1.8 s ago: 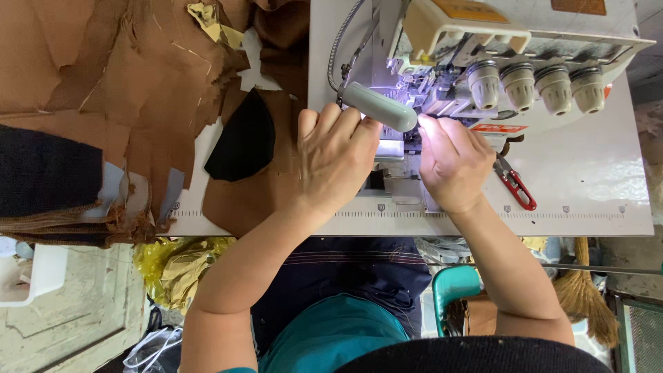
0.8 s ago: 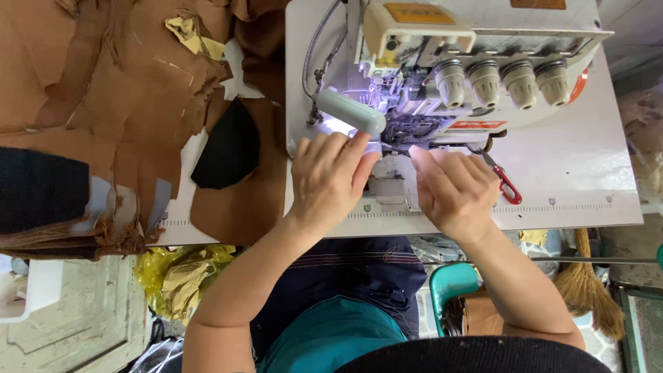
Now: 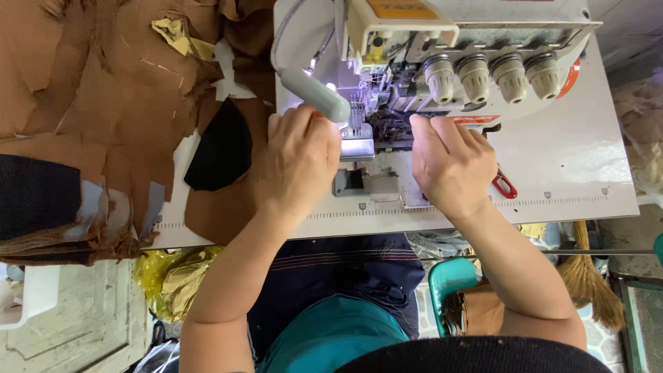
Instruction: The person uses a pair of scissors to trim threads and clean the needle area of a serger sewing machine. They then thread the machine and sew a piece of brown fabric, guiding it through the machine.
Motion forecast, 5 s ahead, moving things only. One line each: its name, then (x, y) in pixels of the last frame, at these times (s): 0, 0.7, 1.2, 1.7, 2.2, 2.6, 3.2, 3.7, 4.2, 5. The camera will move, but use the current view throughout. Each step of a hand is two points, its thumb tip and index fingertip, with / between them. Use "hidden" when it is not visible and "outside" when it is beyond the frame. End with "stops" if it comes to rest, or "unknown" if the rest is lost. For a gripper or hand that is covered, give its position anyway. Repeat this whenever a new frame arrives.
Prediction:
grey gooseneck LED lamp: (315, 94) (335, 90) (311, 96) stops
dark bent-tip tweezers: (397, 139) (395, 119) (419, 146) (421, 171) (442, 159) (432, 163) (603, 78) (572, 106) (588, 92) (588, 89)
left hand: (329, 123)/(326, 134) (335, 111)/(355, 92) (347, 152)/(370, 127) (392, 168)/(384, 140) (393, 165)/(393, 164) (392, 171)/(393, 174) (383, 174)/(385, 175) (413, 165)/(413, 172) (413, 168)/(413, 174) (425, 174)/(426, 179)
right hand: (422, 127)/(415, 122) (402, 123)/(397, 117) (416, 144)/(414, 138) (415, 167)/(413, 161) (423, 171)/(417, 155) (398, 158)/(402, 161) (594, 64)/(584, 91) (541, 102)/(550, 105) (562, 79)/(564, 81) (565, 81)/(557, 80)

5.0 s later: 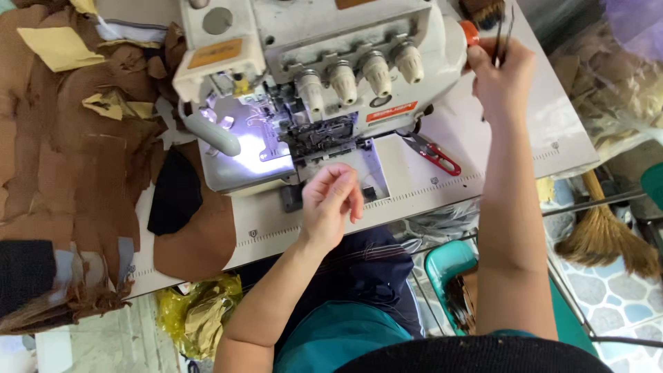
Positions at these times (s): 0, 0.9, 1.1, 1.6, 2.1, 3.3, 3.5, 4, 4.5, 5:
dark bent-tip tweezers: (499, 54) (426, 158) (425, 158) (424, 171) (413, 204) (436, 143) (440, 149) (366, 188) (356, 192) (359, 175)
red thread snips: (432, 153) (432, 153) (422, 164) (426, 180) (398, 201) (430, 143) (436, 146) stops
left hand: (351, 177)/(355, 181) (340, 177)/(342, 179) (346, 183)/(348, 185) (432, 266)/(432, 267) (357, 199)/(360, 200) (302, 306)/(326, 302) (292, 337)/(334, 307) (321, 187)/(325, 192) (323, 185)/(326, 189) (287, 198)/(286, 176)
right hand: (475, 52)/(469, 53) (428, 152)/(423, 140) (424, 154)/(421, 145) (436, 171)/(409, 155) (379, 209)/(376, 186) (436, 138)/(436, 122) (430, 153)/(443, 126) (355, 197)/(352, 180) (344, 196)/(347, 183) (347, 177)/(344, 170)

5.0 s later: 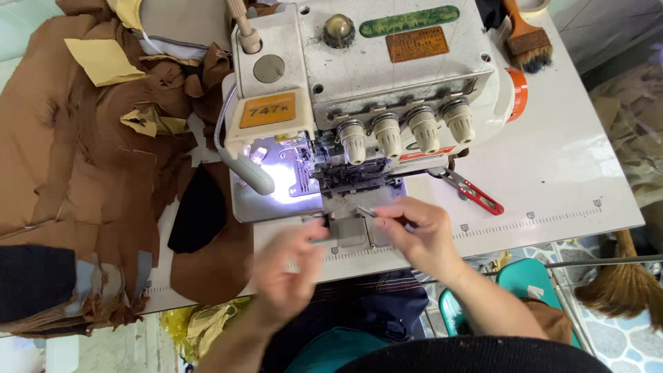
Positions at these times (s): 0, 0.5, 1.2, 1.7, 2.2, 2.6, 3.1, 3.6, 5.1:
grey gooseneck LED lamp: (251, 174) (286, 182) (341, 172) (333, 173) (334, 175) (334, 175) (334, 176) (327, 177) (334, 176)
dark bent-tip tweezers: (388, 219) (360, 187) hidden hidden hidden hidden hidden hidden hidden
left hand: (315, 241)/(315, 216) (262, 188)/(265, 161) (317, 182)/(300, 173) (309, 185)/(291, 174) (310, 187)/(291, 176) (310, 189)/(287, 178) (311, 188)/(285, 183) (306, 190)/(279, 182) (312, 194)/(287, 184)
right hand: (376, 219)/(373, 212) (354, 185)/(350, 188) (340, 187)/(358, 198) (336, 186)/(339, 191) (334, 186)/(337, 191) (332, 188)/(334, 191) (325, 194)/(333, 192) (320, 196)/(327, 190) (330, 206)/(339, 206)

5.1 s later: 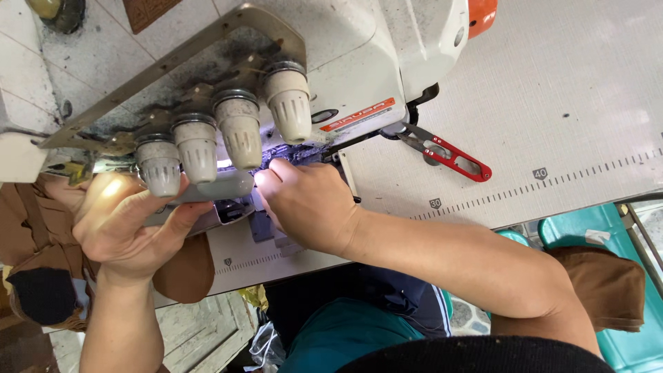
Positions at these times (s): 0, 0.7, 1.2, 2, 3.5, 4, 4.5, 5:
grey gooseneck LED lamp: (214, 185) (214, 187) (214, 187) (213, 188) (198, 191) (173, 200) (167, 189) (241, 163)
left hand: (211, 205)/(178, 199) (211, 204)/(171, 206) (208, 206)/(169, 208) (210, 207)/(169, 209) (185, 213)/(140, 184) (156, 218)/(125, 188) (139, 220)/(138, 211) (171, 179)/(172, 174)
right hand: (269, 197)/(276, 197) (275, 194)/(271, 195) (258, 188)/(268, 191) (261, 188)/(264, 188) (256, 183)/(248, 167) (256, 172)/(252, 167) (249, 176)/(242, 169) (256, 156)/(261, 146)

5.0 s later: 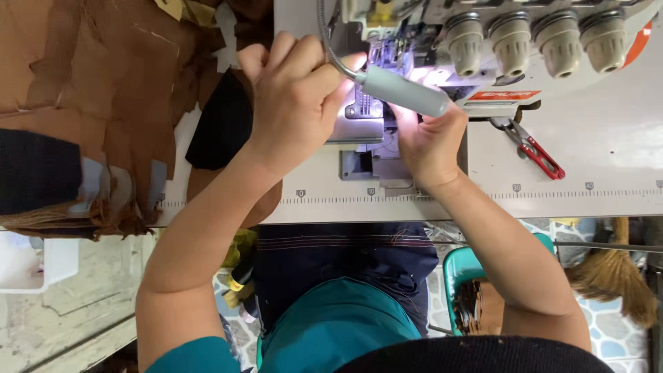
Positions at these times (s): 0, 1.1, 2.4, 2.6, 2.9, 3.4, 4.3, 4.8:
grey gooseneck LED lamp: (405, 92) (405, 92) (405, 92) (405, 92) (394, 93) (331, 35) (367, 26) (350, 9)
dark bent-tip tweezers: hidden hidden (480, 162) (461, 138) (444, 134) (382, 108) (412, 105) (421, 114)
left hand: (348, 75)/(359, 70) (325, 66)/(316, 80) (179, 68)/(179, 64) (171, 65)/(175, 66) (236, 25)/outside outside outside outside
right hand: (389, 96)/(398, 89) (390, 100)/(400, 115) (450, 148)/(468, 130) (423, 126)/(462, 82) (410, 117)/(425, 92) (339, 76)/(363, 45) (369, 69)/(398, 30) (397, 75)/(398, 46)

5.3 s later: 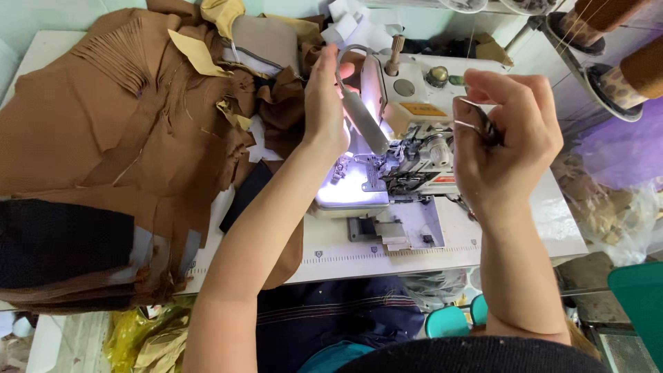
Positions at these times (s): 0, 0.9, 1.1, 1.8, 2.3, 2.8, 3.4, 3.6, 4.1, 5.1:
dark bent-tip tweezers: (487, 130) (510, 232) (534, 179) (539, 124) (538, 153) (533, 156) (429, 232) (401, 215) (389, 187) (367, 252)
left hand: (324, 51)/(336, 47) (362, 157)/(357, 156) (360, 162)/(358, 158) (364, 157)/(367, 152) (352, 150)/(347, 142) (317, 139)/(321, 150) (349, 168)/(355, 162) (336, 167)/(336, 167) (338, 162)/(340, 164) (356, 150)/(348, 155)
right hand: (468, 98)/(469, 82) (501, 216)/(507, 212) (520, 169)/(519, 169) (534, 141)/(520, 150) (525, 137)/(520, 152) (520, 139)/(516, 152) (426, 234)/(431, 221) (409, 227)/(405, 209) (405, 196)/(405, 186) (382, 255)/(374, 246)

